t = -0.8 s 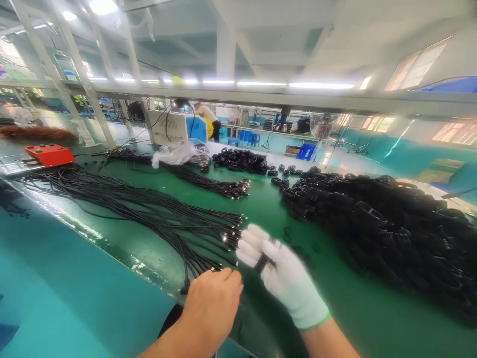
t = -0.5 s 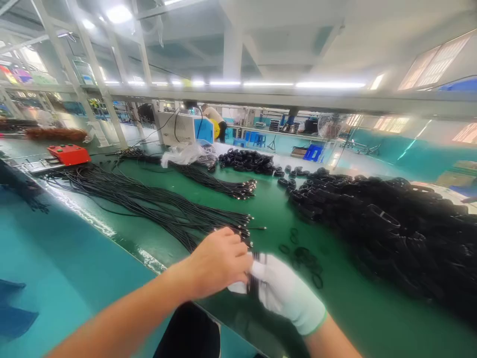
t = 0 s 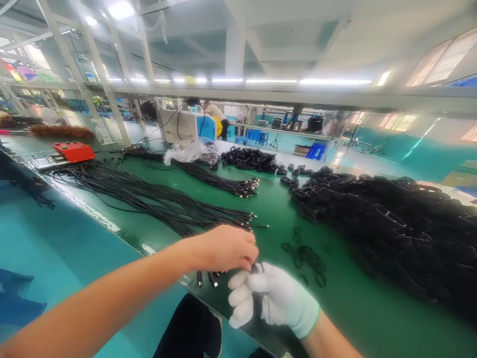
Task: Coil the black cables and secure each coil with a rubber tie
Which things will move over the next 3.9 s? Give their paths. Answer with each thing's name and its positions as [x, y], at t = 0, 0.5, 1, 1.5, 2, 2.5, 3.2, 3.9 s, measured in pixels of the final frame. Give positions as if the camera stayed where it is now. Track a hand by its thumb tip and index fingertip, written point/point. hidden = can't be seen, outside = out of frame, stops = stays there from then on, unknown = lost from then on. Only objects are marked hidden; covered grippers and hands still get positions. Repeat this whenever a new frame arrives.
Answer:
black cable: [257, 290] [254, 281] [239, 290] [239, 307] [243, 324] [248, 283] [259, 270] [256, 267]
left hand: [251, 266]/[245, 269] [245, 267]/[249, 263] [235, 282]/[240, 279] [229, 291]/[247, 290] [237, 293]/[257, 297] [239, 265]/[258, 273] [253, 249]/[255, 252] [250, 259]/[253, 258]
right hand: [252, 280]/[236, 283] [247, 282]/[232, 295] [228, 319]/[221, 353] [227, 347]/outside [247, 313]/[230, 332] unknown

